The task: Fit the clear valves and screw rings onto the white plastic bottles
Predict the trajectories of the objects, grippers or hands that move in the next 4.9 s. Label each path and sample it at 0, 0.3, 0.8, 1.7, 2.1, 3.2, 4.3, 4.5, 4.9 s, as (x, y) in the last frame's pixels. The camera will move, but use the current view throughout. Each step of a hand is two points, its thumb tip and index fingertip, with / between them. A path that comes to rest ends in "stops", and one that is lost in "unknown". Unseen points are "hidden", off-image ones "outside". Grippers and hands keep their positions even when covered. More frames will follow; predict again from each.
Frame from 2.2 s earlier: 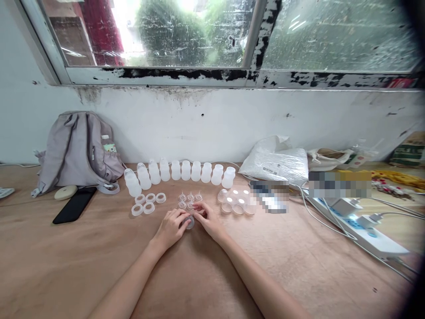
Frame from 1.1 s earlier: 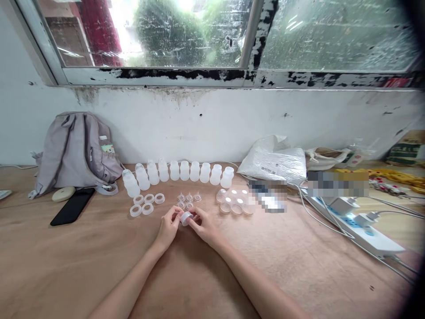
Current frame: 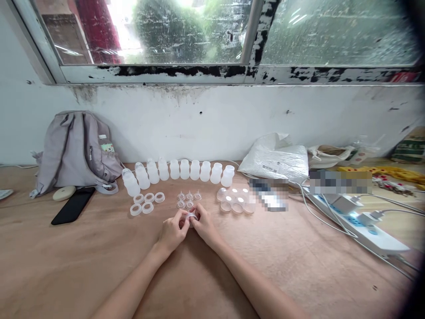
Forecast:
white plastic bottle: (175, 170) (175, 170) (175, 170) (175, 170) (176, 170) (187, 215) stops
white screw ring: (190, 215) (176, 209) (179, 213) (200, 195) (200, 194) (198, 199) (195, 211) stops
clear nipple valve: (190, 214) (183, 208) (181, 217) (202, 200) (203, 199) (201, 203) (201, 211) stops
left hand: (188, 221)/(190, 217) (178, 208)/(180, 209) (180, 209)/(184, 213) (183, 182)/(183, 176) (178, 167)/(177, 164) (190, 220)/(181, 202) (176, 215)/(184, 204) (177, 216)/(186, 206) (180, 217)/(188, 207)
right hand: (193, 217)/(191, 214) (190, 212)/(187, 207) (183, 222)/(185, 226) (204, 201)/(201, 207) (205, 199)/(202, 205) (206, 205)/(202, 206) (204, 212)/(203, 214) (206, 210)/(206, 220) (205, 211)/(208, 218)

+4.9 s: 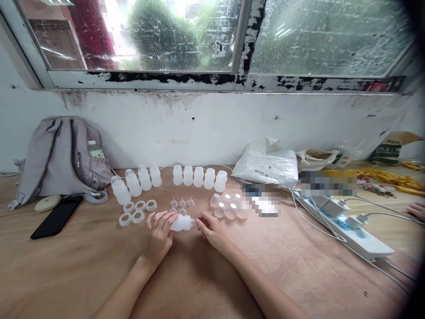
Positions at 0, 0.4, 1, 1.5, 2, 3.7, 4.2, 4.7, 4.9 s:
white plastic bottle: (175, 223) (177, 225) (192, 239) (196, 250) (180, 227) (182, 233) (185, 238) (187, 233) (191, 223)
white screw ring: (188, 222) (189, 223) (200, 226) (203, 229) (187, 215) (194, 223) (196, 229) (198, 223) (200, 214)
clear nipple valve: (194, 222) (195, 222) (202, 222) (207, 222) (190, 209) (199, 218) (202, 225) (203, 219) (204, 210)
clear dome cap: (218, 212) (218, 212) (218, 212) (218, 212) (220, 211) (202, 217) (204, 224) (204, 219) (204, 211)
left hand: (171, 226)/(179, 216) (172, 228)/(181, 216) (198, 244)/(195, 227) (206, 256)/(203, 241) (185, 232)/(180, 215) (186, 241)/(185, 221) (188, 246)/(188, 227) (190, 239)/(189, 219) (187, 234)/(187, 215)
right hand: (196, 220)/(200, 227) (198, 217)/(205, 229) (198, 219)/(195, 221) (195, 223)/(198, 225) (216, 207)/(217, 203) (203, 218)/(201, 213) (203, 228)/(202, 221) (198, 222)/(204, 207) (193, 223)/(194, 210)

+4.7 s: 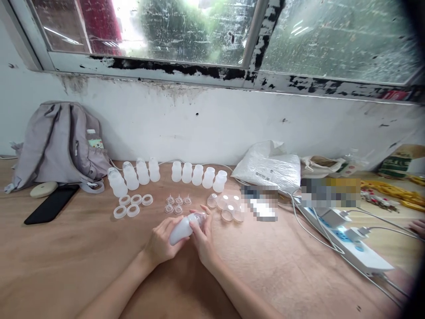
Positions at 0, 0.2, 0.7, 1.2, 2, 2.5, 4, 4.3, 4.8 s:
white plastic bottle: (181, 231) (187, 221) (183, 223) (183, 221) (166, 170) stops
white screw ring: (193, 222) (196, 213) (183, 215) (184, 213) (165, 162) stops
white screw ring: (133, 211) (133, 211) (133, 211) (133, 211) (133, 211) (133, 211) (174, 227) stops
clear nipple valve: (199, 218) (201, 209) (183, 210) hidden hidden hidden hidden hidden hidden
clear nipple valve: (178, 209) (178, 209) (178, 209) (178, 209) (178, 209) (178, 209) (182, 220) (182, 221) (179, 223)
clear dome cap: (200, 218) (200, 210) (183, 211) (185, 210) (165, 157) stops
left hand: (184, 237)/(184, 217) (182, 232)/(183, 213) (183, 242)/(181, 215) (186, 225)/(186, 207) (168, 159)/(167, 154) (168, 160)/(165, 152) (178, 235)/(179, 222) (179, 234)/(177, 223) (173, 219)/(175, 223)
right hand: (194, 220)/(201, 206) (188, 221)/(190, 209) (178, 235)/(179, 216) (179, 237)/(180, 218) (181, 229)/(181, 219) (182, 227)/(181, 218) (185, 218)/(181, 223) (185, 219)/(181, 224) (180, 228)/(177, 221)

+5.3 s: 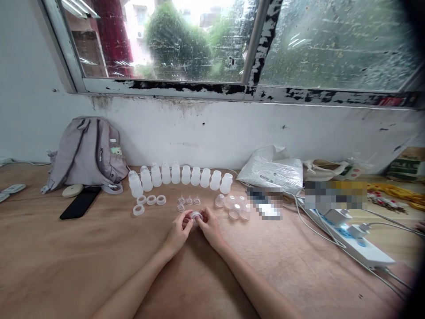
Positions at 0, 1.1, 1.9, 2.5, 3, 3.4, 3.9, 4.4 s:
white plastic bottle: (186, 175) (186, 175) (185, 178) (198, 219) (196, 211) (194, 217) stops
white screw ring: (195, 216) (188, 217) (162, 201) (172, 210) (178, 211) stops
clear nipple valve: (195, 214) (184, 213) (159, 200) (168, 208) (174, 210) stops
left hand: (193, 220)/(195, 214) (184, 211)/(186, 211) (160, 199)/(162, 202) (169, 204)/(168, 213) (174, 207)/(174, 215) (173, 207)/(171, 213) (175, 207)/(174, 211) (176, 207)/(175, 211)
right hand: (197, 217)/(200, 218) (193, 217)/(193, 216) (188, 178)/(187, 176) (200, 218)/(207, 203) (197, 222)/(199, 209) (198, 225)/(195, 212) stops

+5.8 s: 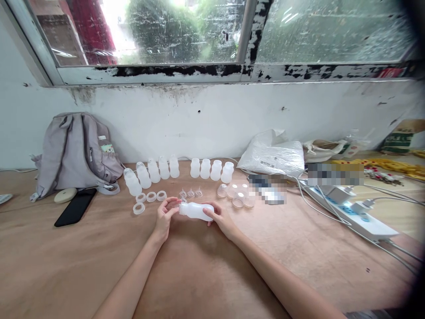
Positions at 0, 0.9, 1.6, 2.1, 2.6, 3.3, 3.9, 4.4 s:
white plastic bottle: (199, 212) (199, 210) (200, 211) (203, 219) (193, 224) (194, 218) (185, 215) (191, 216)
white screw ring: (183, 208) (184, 208) (186, 208) (188, 209) (180, 211) (186, 202) (185, 198) (202, 208)
clear nipple valve: (177, 207) (178, 207) (180, 206) (183, 205) (175, 205) (182, 193) (186, 190) (208, 203)
clear dome cap: (238, 201) (238, 201) (238, 201) (238, 201) (238, 201) (238, 201) (236, 200) (216, 197)
left hand: (178, 207)/(176, 200) (177, 203)/(175, 200) (181, 204)/(183, 203) (189, 211)/(185, 201) (184, 206)/(188, 206) (192, 209)/(197, 206) (190, 209)/(183, 202) (200, 219)/(195, 208)
right hand: (205, 209)/(200, 204) (206, 209)/(203, 202) (207, 208)/(203, 207) (207, 207)/(203, 215) (192, 235)/(192, 218) (198, 213)/(191, 214) (232, 196)/(239, 193) (223, 195)/(221, 190)

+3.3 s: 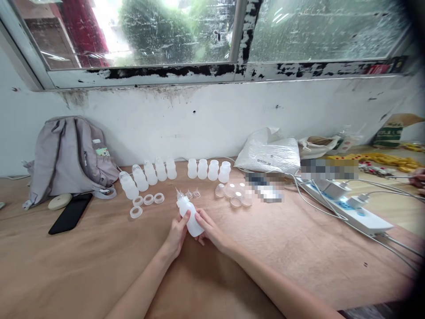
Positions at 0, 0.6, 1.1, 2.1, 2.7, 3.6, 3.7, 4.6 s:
white plastic bottle: (192, 220) (183, 217) (189, 218) (189, 225) (188, 221) (179, 169) stops
white screw ring: (183, 204) (183, 200) (200, 209) (201, 213) (198, 211) (183, 162) (182, 160) (175, 161)
clear nipple valve: (179, 195) (183, 191) (205, 204) (206, 209) (204, 207) hidden hidden hidden
clear dome cap: (235, 201) (234, 200) (214, 198) (207, 208) (203, 206) (185, 159) (182, 157) (175, 157)
left hand: (190, 211)/(195, 207) (187, 211)/(181, 204) (198, 220)/(192, 210) (196, 222)/(194, 215) (196, 220)/(191, 214) (163, 200)/(165, 197) (160, 199)/(163, 197) (162, 206)/(162, 201)
right hand: (195, 215)/(189, 216) (230, 196)/(237, 193) (220, 195)/(218, 190) (210, 207)/(210, 206) (208, 207)/(208, 204) (185, 161)/(183, 156) (182, 161)/(180, 156) (179, 164)/(176, 161)

